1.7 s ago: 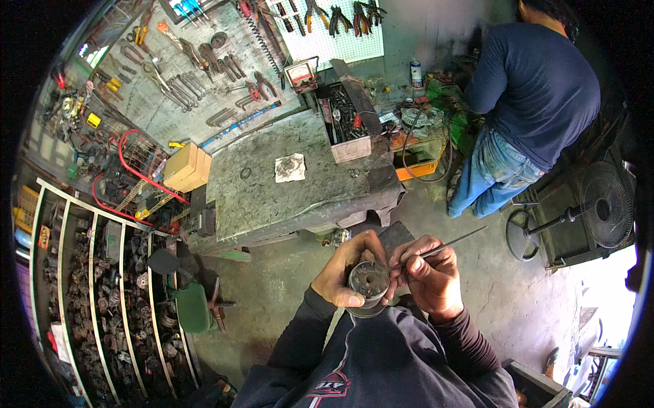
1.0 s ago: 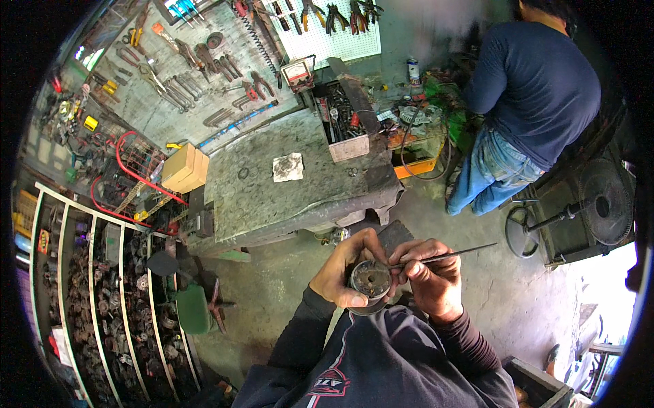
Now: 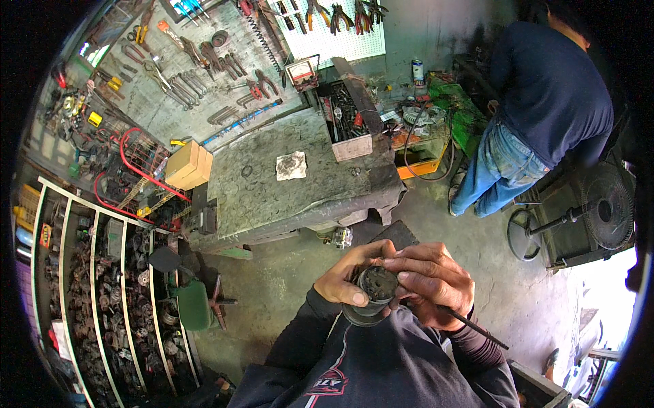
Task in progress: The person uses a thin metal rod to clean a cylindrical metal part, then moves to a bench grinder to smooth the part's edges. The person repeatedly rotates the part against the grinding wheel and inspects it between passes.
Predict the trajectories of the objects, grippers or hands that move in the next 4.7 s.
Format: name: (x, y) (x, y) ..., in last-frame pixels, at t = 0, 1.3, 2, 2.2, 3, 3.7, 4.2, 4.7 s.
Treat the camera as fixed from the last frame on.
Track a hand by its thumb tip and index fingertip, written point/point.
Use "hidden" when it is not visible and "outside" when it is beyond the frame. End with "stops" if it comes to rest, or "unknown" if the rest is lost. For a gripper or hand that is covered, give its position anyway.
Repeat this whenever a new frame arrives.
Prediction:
dark cylindrical metal part: (372, 292) (431, 252) (446, 249) (422, 246) (304, 260) (284, 256) (294, 255) (304, 261)
thin metal rod: (455, 315) (474, 238) (489, 233) (464, 229) (347, 213) (313, 224) (324, 228) (360, 203)
left hand: (360, 302)/(392, 265) (421, 263)/(424, 234) (454, 260)/(455, 228) (431, 255)/(429, 224) (323, 261)/(298, 245) (302, 260)/(277, 240) (311, 262)/(289, 239) (322, 266)/(300, 244)
right hand: (400, 298)/(402, 276) (447, 235)/(441, 233) (453, 254)/(458, 244) (433, 247)/(434, 239) (331, 223)/(338, 218) (297, 240)/(295, 231) (309, 246)/(312, 236) (344, 223)/(347, 219)

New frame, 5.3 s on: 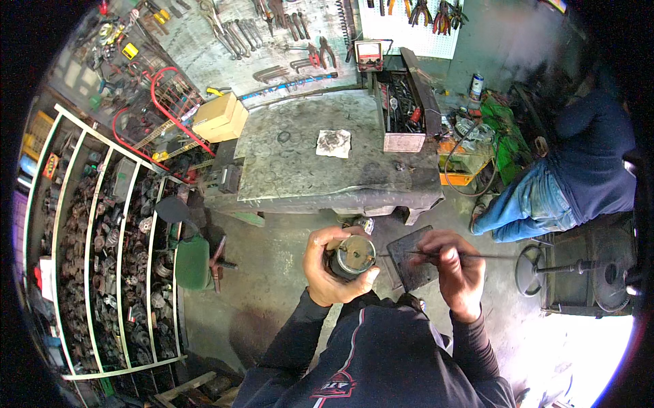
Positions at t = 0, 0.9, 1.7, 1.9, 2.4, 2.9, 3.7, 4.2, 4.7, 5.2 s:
dark cylindrical metal part: (352, 258) (365, 277) (378, 286) (381, 277) (381, 266) (380, 264) (386, 259) (389, 255) (388, 249) (354, 265)
thin metal rod: (462, 255) (461, 319) (469, 335) (472, 333) (455, 326) (459, 324) (448, 325) (451, 319) (450, 311) (477, 294)
left hand: (375, 272)/(345, 234) (386, 301)/(361, 244) (399, 313)/(375, 250) (400, 298)/(377, 244) (409, 281)/(374, 234) (399, 268)/(377, 235) (412, 262)/(383, 231) (412, 259)/(387, 228) (408, 253)/(386, 227) (342, 246)/(351, 253)
right hand: (442, 251)/(428, 247) (405, 311)/(409, 298) (417, 327)/(424, 314) (420, 321)/(426, 307) (414, 307)/(419, 292) (412, 301)/(423, 291) (412, 293)/(421, 291) (416, 284)/(425, 277) (412, 278)/(421, 269) (448, 277)/(451, 273)

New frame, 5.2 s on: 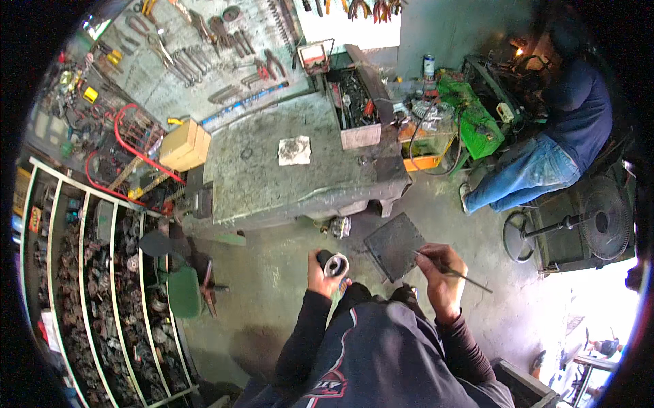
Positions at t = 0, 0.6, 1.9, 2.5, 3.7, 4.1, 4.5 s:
dark cylindrical metal part: (332, 264) (329, 246) (347, 242) (352, 233) (319, 203) (362, 196) (475, 287)
thin metal rod: (454, 272) (458, 281) (446, 273) hidden (362, 180) hidden hidden
left hand: (317, 248)/(327, 253) (310, 229)/(321, 230) (375, 243)/(349, 221) (381, 234)/(359, 213) (303, 187)/(320, 189) (362, 184)/(367, 185) (410, 202)/(428, 207)
right hand: (420, 260)/(422, 255) (426, 269)/(427, 263) (411, 259)/(411, 252) (386, 246)/(379, 240) (359, 185)/(367, 178) (360, 207)/(374, 196) (459, 290)/(481, 276)

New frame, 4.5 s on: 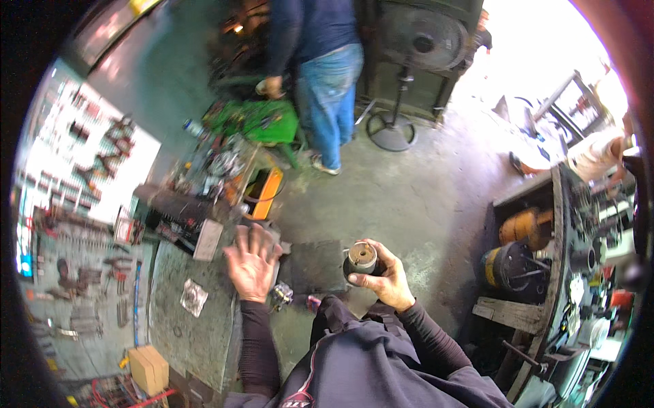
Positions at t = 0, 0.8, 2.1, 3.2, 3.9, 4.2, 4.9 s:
dark cylindrical metal part: (363, 261) (523, 180) (560, 109) (583, 123) (596, 141) (601, 147) (609, 157)
left hand: (260, 267)/(276, 249) (373, 219)/(368, 212) (508, 109)/(506, 110) (532, 107)/(530, 108) (597, 139)/(596, 141) (602, 146)/(601, 148) (610, 155)/(609, 159)
right hand: (352, 282)/(358, 246) (516, 181)/(522, 173) (557, 105)/(560, 110) (581, 119)/(583, 124) (595, 138)/(596, 143) (600, 144)/(602, 149) (607, 174)/(609, 178)

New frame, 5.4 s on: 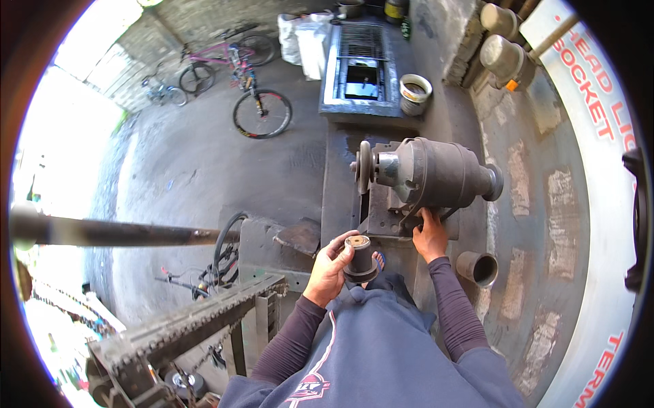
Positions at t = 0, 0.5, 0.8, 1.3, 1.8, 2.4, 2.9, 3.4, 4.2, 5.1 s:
dark cylindrical metal part: (359, 257) (365, 231) (364, 218) (370, 215) (369, 215) (369, 215) (370, 216) (367, 215) (368, 216) (373, 215)
left hand: (351, 250)/(356, 234) (360, 222)/(364, 215) (359, 211)/(360, 205) (365, 208)/(362, 204) stops
right hand: (417, 228)/(421, 210) (371, 234)/(382, 219) (360, 221)/(369, 206) (366, 217)/(374, 203) (365, 215)/(372, 204) (364, 213)/(369, 204) (365, 213)/(368, 205) (364, 212)/(367, 204) (365, 215)/(370, 203) (367, 214)/(374, 203)

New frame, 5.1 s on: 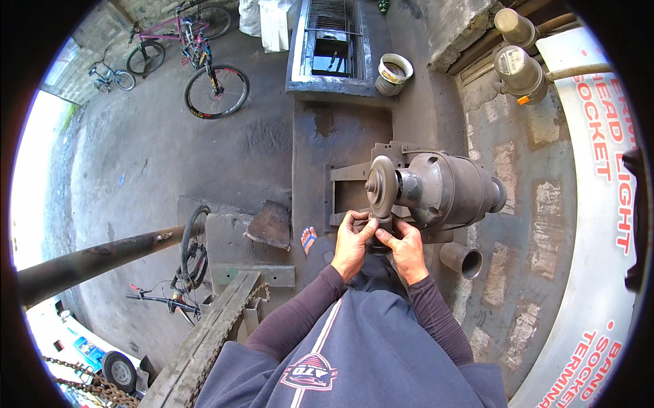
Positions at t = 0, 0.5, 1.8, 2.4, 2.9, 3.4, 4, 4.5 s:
left hand: (374, 221)/(369, 216) (373, 218)/(369, 213) (374, 225)/(369, 220) (370, 219)/(364, 215) (374, 224)/(367, 217) (371, 227)/(370, 217) stops
right hand: (377, 231)/(379, 216) (378, 229)/(380, 216) (379, 236)/(382, 216) (372, 229)/(372, 215) (374, 234)/(374, 217) (370, 238)/(380, 217) (374, 246)/(390, 221) (377, 241)/(392, 217)

